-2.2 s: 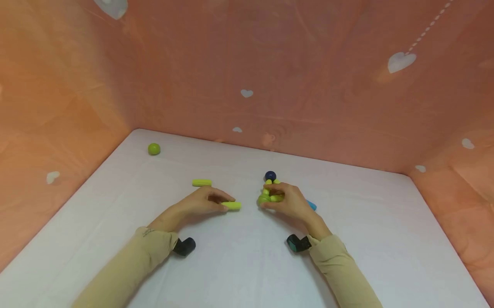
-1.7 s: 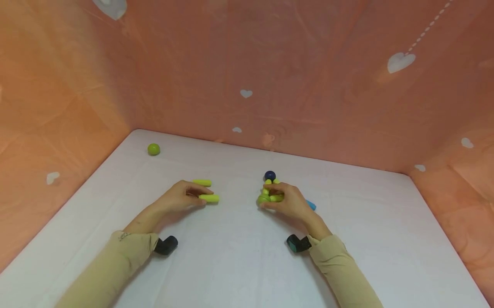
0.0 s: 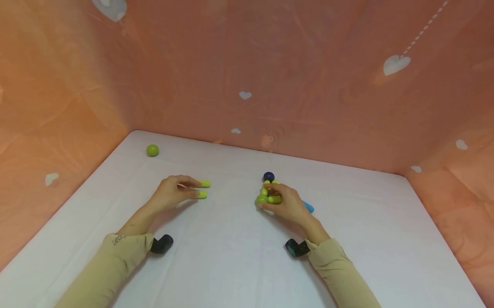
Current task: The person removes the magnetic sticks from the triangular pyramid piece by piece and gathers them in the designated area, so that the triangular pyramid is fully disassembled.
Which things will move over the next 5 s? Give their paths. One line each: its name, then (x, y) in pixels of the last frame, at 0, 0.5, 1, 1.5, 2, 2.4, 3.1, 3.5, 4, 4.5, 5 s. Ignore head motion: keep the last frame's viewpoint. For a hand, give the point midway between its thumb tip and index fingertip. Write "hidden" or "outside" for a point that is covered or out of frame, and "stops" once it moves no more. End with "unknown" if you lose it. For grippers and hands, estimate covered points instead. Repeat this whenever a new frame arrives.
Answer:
left hand: (196, 190) (212, 189) (233, 192) (244, 194) (254, 197) (253, 194) (256, 190) (258, 183) (265, 174) (264, 177) (261, 180)
right hand: (259, 196) (262, 191) (269, 190) (267, 186) (265, 188) (264, 187) (267, 185) (269, 184) (271, 184) (270, 186) (268, 187)

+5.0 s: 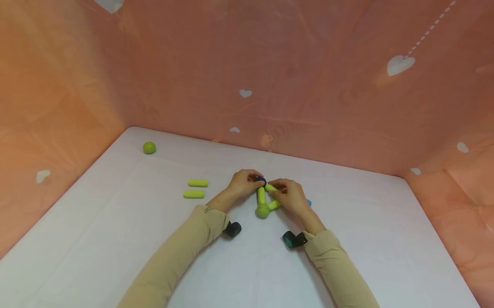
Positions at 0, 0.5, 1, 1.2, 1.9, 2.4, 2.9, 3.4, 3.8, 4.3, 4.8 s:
dark blue magnetic ball: (260, 181) (261, 183) (259, 182) (259, 182) (257, 185) (257, 185) (257, 182) (257, 180) (245, 170) (250, 161) (251, 162)
green magnetic ball: (262, 210) (264, 213) (264, 211) (265, 211) (267, 215) (265, 215) (266, 212) (267, 209) (271, 213) (274, 210) (275, 210)
left hand: (260, 180) (261, 182) (258, 181) (258, 180) (256, 184) (256, 183) (255, 181) (255, 178) (245, 168) (247, 158) (249, 160)
right hand: (267, 188) (268, 191) (272, 192) (274, 192) (261, 193) (258, 198) (258, 195) (259, 193) (263, 195) stops

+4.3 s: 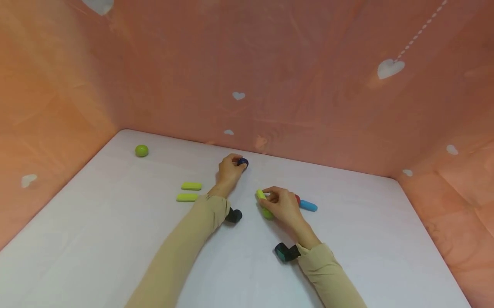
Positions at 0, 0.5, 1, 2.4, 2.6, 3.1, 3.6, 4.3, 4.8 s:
dark blue magnetic ball: (242, 163) (243, 164) (238, 168) (236, 174) stops
lime green magnetic stick: (262, 197) (262, 197) (262, 199) (262, 198) (262, 199) (262, 198) (261, 201) (254, 205) (251, 202)
left hand: (241, 160) (243, 162) (238, 163) (236, 181) (244, 188) (257, 196) (258, 201) (251, 206) (249, 202)
right hand: (258, 197) (259, 197) (264, 197) (263, 202) (263, 205) (263, 209) (265, 209) (265, 206) (262, 205)

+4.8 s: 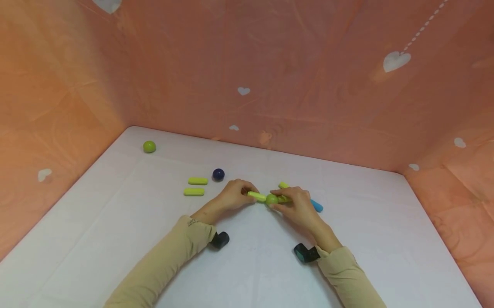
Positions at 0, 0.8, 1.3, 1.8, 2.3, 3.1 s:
lime green magnetic stick: (257, 197) (260, 201) (244, 206) (223, 208) (200, 206) (190, 201)
left hand: (254, 197) (256, 204) (242, 207) (221, 210) (198, 207) (187, 200)

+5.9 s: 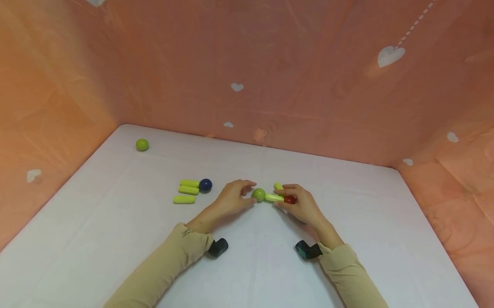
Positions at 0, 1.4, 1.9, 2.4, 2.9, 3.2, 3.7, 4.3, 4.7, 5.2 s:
green magnetic ball: (259, 195) (252, 197) (247, 192) (249, 189) (250, 172) (250, 162) (250, 162) (246, 163) stops
left hand: (253, 193) (255, 197) (251, 195) (250, 191) (251, 170) (249, 161) (250, 159) (246, 162) (245, 163) (242, 166)

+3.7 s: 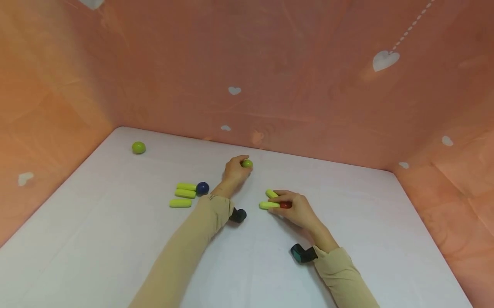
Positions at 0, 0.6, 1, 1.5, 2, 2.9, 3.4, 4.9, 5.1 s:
lime green magnetic stick: (269, 205) (270, 205) (270, 205) (270, 205) (269, 206) (268, 208) (262, 213) (263, 217) (265, 216)
lime green magnetic stick: (272, 194) (272, 194) (272, 194) (272, 194) (274, 196) (270, 197) (259, 202) stops
red magnetic ball: (285, 204) (285, 204) (286, 204) (286, 204) (285, 205) (283, 205) (276, 204) stops
left hand: (247, 162) (243, 164) (242, 165) (239, 169) (243, 181) (251, 194) (254, 201) stops

